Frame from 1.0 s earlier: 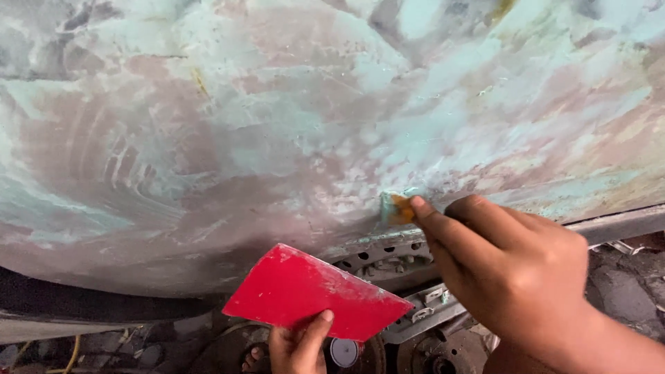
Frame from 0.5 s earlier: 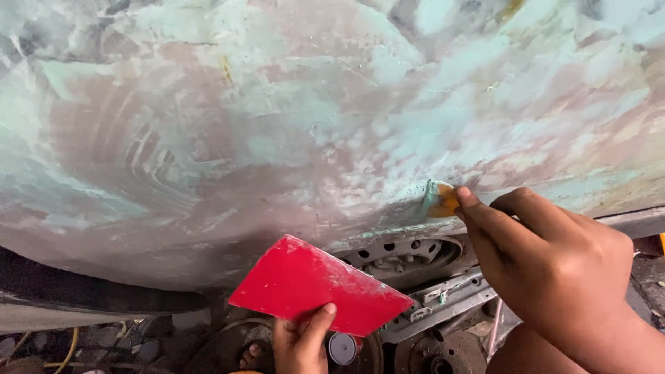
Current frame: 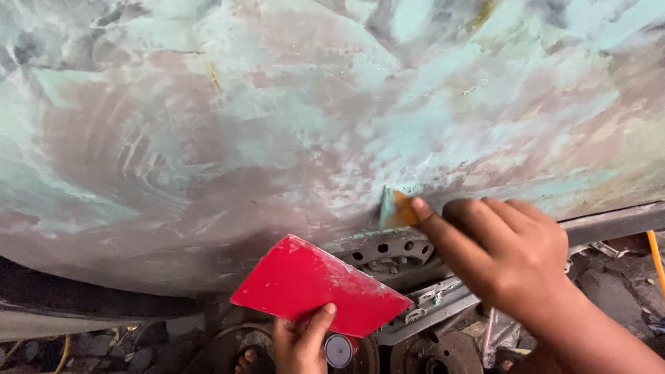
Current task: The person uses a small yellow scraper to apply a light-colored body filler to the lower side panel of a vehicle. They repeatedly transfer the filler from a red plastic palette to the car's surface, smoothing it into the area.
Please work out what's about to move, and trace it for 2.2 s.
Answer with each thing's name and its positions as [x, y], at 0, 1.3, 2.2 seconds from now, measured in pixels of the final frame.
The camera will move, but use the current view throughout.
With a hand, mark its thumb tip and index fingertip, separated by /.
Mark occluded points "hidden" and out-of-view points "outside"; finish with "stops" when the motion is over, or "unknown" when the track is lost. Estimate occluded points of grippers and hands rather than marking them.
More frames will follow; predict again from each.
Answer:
small yellow scraper: [403, 209] [448, 218] [408, 215]
right hand: [431, 213]/[415, 199] [455, 224]/[461, 224] [432, 230]/[402, 220]

